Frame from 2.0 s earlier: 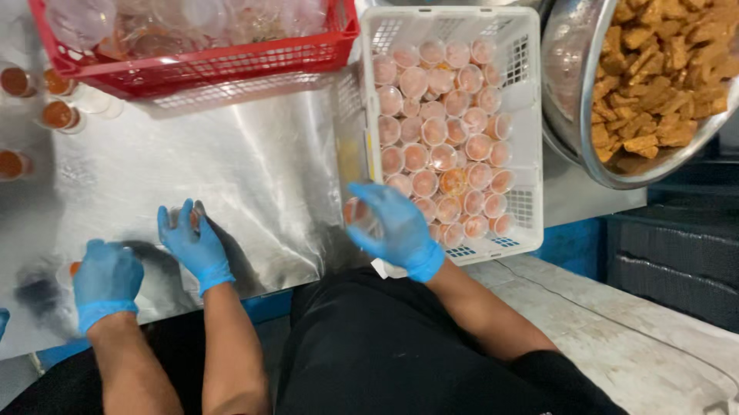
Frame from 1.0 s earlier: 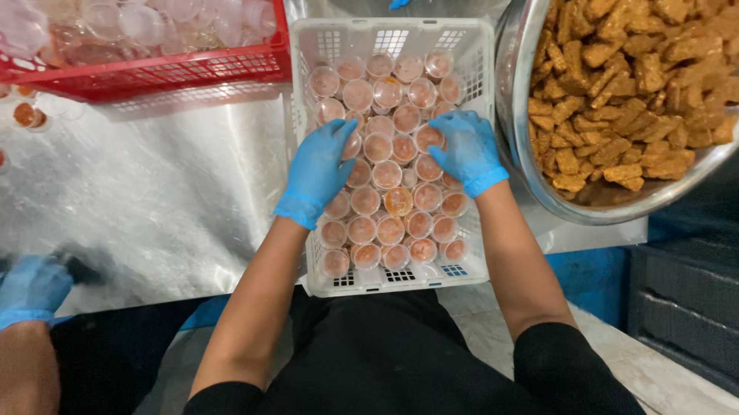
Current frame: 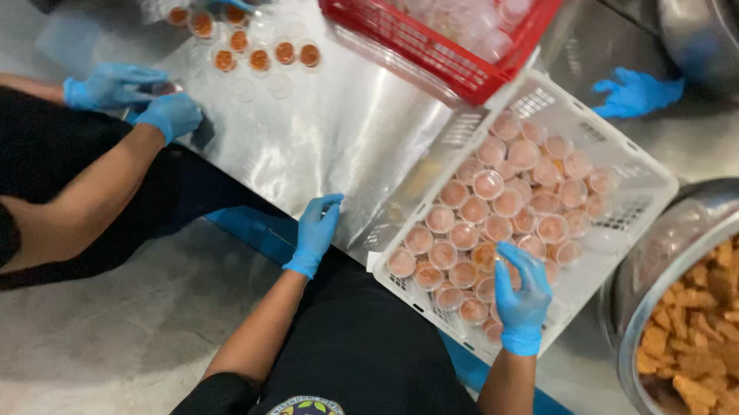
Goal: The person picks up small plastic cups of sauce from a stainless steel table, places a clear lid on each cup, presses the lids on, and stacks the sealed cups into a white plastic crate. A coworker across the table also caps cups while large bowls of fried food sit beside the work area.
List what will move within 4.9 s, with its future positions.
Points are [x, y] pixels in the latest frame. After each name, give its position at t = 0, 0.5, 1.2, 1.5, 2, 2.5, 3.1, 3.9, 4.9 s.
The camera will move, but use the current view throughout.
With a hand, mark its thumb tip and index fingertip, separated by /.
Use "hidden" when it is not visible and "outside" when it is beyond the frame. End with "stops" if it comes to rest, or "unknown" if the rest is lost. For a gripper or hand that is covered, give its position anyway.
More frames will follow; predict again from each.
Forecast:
small sauce cup: [285, 53] [285, 53] [279, 115] [293, 118] [313, 126] [317, 116] [340, 93] [369, 62] [396, 63]
clear plastic lid: hidden [279, 117] [320, 120] [289, 111] hidden hidden hidden hidden hidden
left hand: [338, 205]/[340, 195] [261, 143]/[264, 134] [267, 103]/[264, 82] [290, 105]/[293, 103] [302, 116]/[302, 113] [315, 96]/[309, 84] [315, 84]/[324, 94] [274, 109]/[289, 112] [289, 124]/[303, 129]
right hand: [500, 261]/[504, 247] [311, 144]/[322, 132] [315, 111]/[323, 117] [287, 122]/[291, 106] [326, 88]/[320, 118] [327, 85]/[323, 106] [314, 86]/[329, 96] [354, 46]/[371, 35] [409, 37]/[406, 51]

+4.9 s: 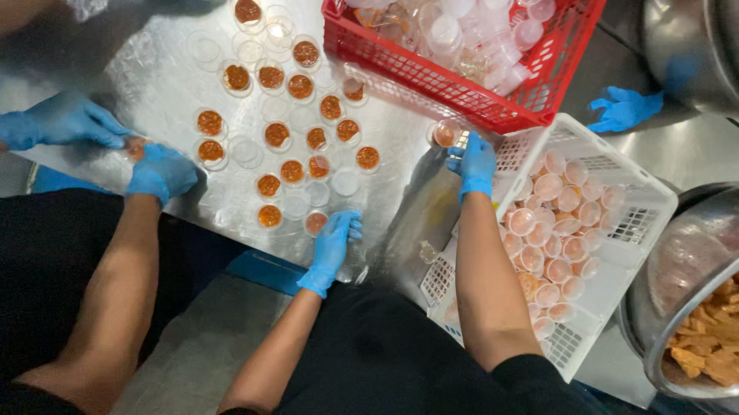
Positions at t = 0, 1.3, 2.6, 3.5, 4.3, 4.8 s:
small sauce cup: [368, 158] [408, 199] [408, 202] [386, 200] [450, 182] [450, 182]
clear plastic lid: [344, 182] [404, 224] [406, 196] hidden hidden hidden
left hand: [349, 212]/[361, 213] [407, 187]/[421, 176] [410, 203]/[410, 195] [380, 174]/[391, 194] [368, 244]/[370, 251] [390, 251]/[385, 250]
right hand: [471, 119]/[462, 126] [405, 224]/[400, 231] [411, 204]/[422, 208] [407, 186]/[405, 197] [409, 211]/[409, 211] [387, 251]/[387, 237]

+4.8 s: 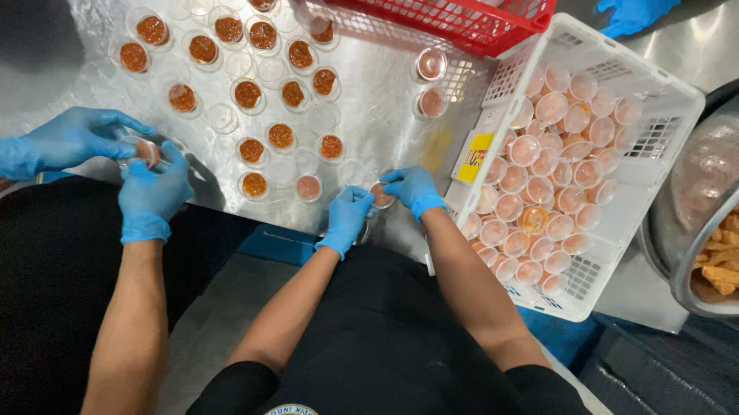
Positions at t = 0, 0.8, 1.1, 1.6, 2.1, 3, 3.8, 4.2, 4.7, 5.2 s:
lidded sauce cup: [308, 187] [308, 187] [308, 187] [308, 187] [308, 187] [308, 187] [314, 181] [375, 173] [435, 152] [435, 152]
lidded sauce cup: [382, 195] [471, 113] stops
small sauce cup: [331, 146] [331, 146] [380, 155] [397, 154] [389, 151] [395, 154] [456, 138] stops
clear plastic lid: hidden hidden hidden hidden hidden [312, 154] [312, 154] [312, 154] [312, 154] [336, 171]
left hand: [379, 187]/[375, 189] [340, 172]/[341, 161] [371, 151]/[370, 130] [383, 153]/[376, 151] [367, 126]/[381, 137] [371, 173]/[387, 184] [309, 189]/[318, 192] [324, 191]/[329, 191] [273, 198]/[226, 179] [300, 186]/[283, 162]
right hand: [377, 188]/[376, 174] [376, 159]/[387, 161] [389, 151]/[389, 146] [399, 118]/[379, 148] [387, 117]/[386, 129] [389, 134]/[396, 139] [301, 182]/[311, 187] [365, 177]/[376, 169] [320, 150]/[336, 137] [333, 162]/[334, 162]

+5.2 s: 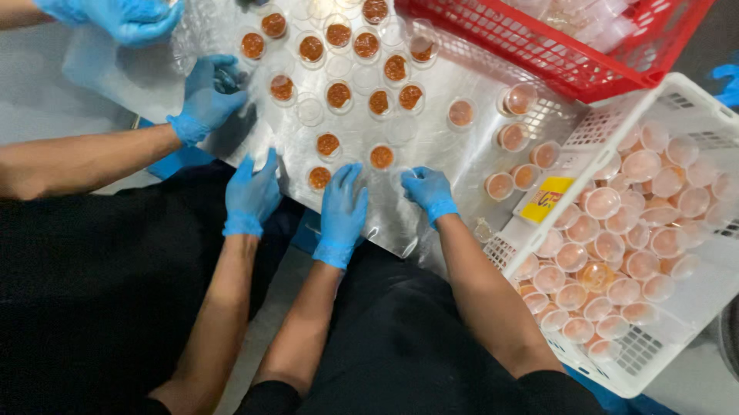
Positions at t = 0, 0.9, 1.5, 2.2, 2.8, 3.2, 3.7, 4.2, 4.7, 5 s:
small sauce cup: [381, 157] [435, 201] [436, 198] [435, 170] [479, 169] [490, 164] stops
small sauce cup: [320, 179] [320, 179] [320, 179] [320, 179] [320, 179] [325, 175] [368, 175] [408, 199] [397, 209] [404, 203]
clear plastic lid: [400, 184] [430, 194] hidden hidden hidden hidden hidden hidden hidden hidden
clear plastic lid: [349, 174] [349, 174] [349, 174] [349, 174] [349, 174] [349, 171] [396, 172] [437, 190] [396, 204] hidden
left hand: [366, 191]/[357, 165] [425, 195]/[420, 191] [425, 165]/[428, 175] [414, 144]/[426, 161] [367, 213]/[373, 217] [337, 194]/[299, 164] [365, 170]/[343, 138] [358, 196]/[351, 177] [390, 200]/[394, 196] [395, 193]/[393, 191]
right hand: [401, 174]/[401, 175] [444, 172]/[434, 184] [429, 164]/[437, 161] [438, 153]/[443, 155] [469, 168]/[487, 151] [356, 172]/[370, 161] [407, 167]/[407, 172] [448, 187]/[455, 186] [400, 222]/[396, 208] [403, 203]/[407, 194]

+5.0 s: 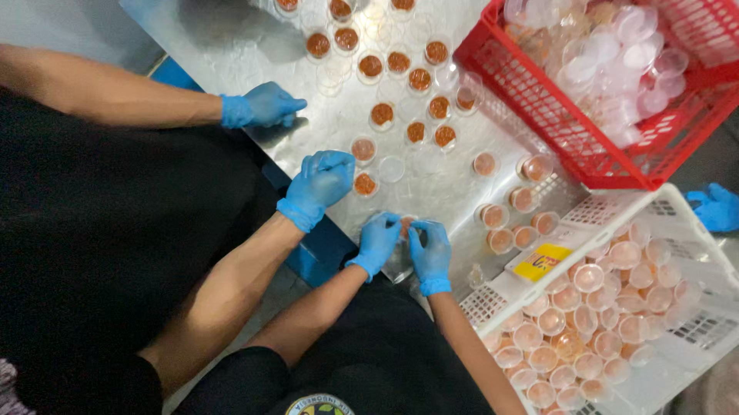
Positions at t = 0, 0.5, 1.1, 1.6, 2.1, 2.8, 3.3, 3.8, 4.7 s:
small sauce cup: [406, 228] [416, 217] [428, 202] [437, 218] [461, 238] stops
small sauce cup: [365, 184] [365, 184] [365, 184] [365, 184] [365, 184] [365, 184] [365, 184] [365, 184] [408, 201]
clear plastic lid: [391, 168] [391, 168] [391, 168] [391, 168] [391, 168] [391, 168] [391, 168] [391, 168] [404, 200]
left hand: [401, 217]/[399, 215] [434, 204]/[431, 203] [436, 187]/[425, 194] [417, 179]/[438, 199] [291, 165]/[373, 117] [329, 187]/[391, 151] [417, 234]/[418, 224] [355, 197]/[343, 180] [399, 201]/[394, 194]
right hand: [409, 227]/[414, 220] [435, 193]/[439, 199] [451, 188]/[452, 194] [453, 196]/[447, 206] [452, 234]/[466, 220] [556, 179]/[486, 121] [488, 178]/[445, 160] [409, 178]/[403, 182] [425, 195]/[419, 195]

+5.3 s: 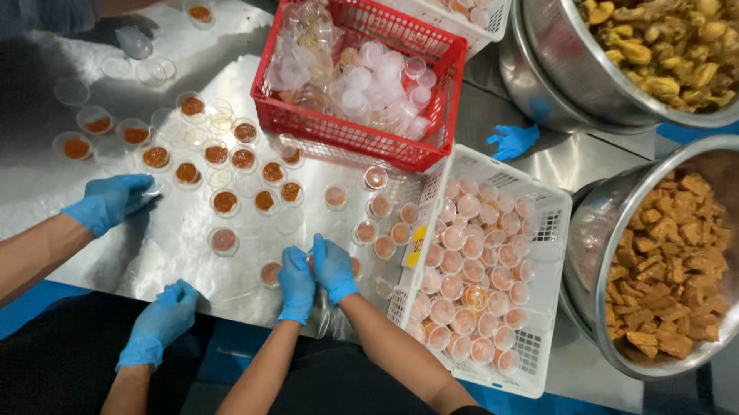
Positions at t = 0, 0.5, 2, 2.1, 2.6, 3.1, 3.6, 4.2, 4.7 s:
small sauce cup: [312, 263] [308, 248] [300, 270] [300, 270] [300, 270] [300, 270] hidden hidden hidden
small sauce cup: [290, 191] [290, 191] [290, 191] [290, 191] [290, 191] [290, 191] [332, 249] [333, 245] hidden
left hand: [302, 243]/[302, 250] [284, 233]/[308, 249] [282, 263]/[273, 257] [269, 252]/[262, 245] [286, 212]/[289, 216] [302, 230]/[301, 232] [322, 235]/[316, 233] [321, 236]/[317, 233] [320, 228]/[327, 238]
right hand: [303, 242]/[306, 233] [308, 235]/[320, 230] [292, 212]/[308, 203] [286, 208]/[302, 202] [297, 194]/[302, 192] [320, 221]/[328, 220] [322, 252]/[325, 231] [320, 217]/[325, 226] [320, 237]/[327, 237]

